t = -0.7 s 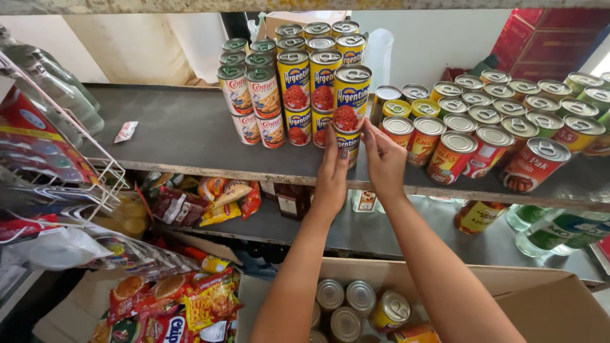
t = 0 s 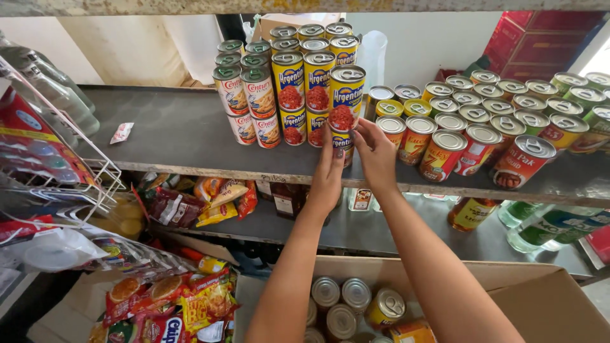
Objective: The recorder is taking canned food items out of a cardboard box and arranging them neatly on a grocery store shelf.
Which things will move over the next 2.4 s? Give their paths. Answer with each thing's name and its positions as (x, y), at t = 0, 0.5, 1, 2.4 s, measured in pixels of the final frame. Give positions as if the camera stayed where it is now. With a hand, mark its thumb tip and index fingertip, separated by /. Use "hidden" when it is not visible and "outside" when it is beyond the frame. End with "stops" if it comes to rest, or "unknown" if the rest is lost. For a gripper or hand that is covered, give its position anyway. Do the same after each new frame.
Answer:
left hand: (340, 151)/(328, 124) (347, 153)/(329, 124) (348, 154)/(334, 125) (333, 138)/(331, 119)
right hand: (354, 134)/(357, 119) (342, 140)/(357, 118) stops

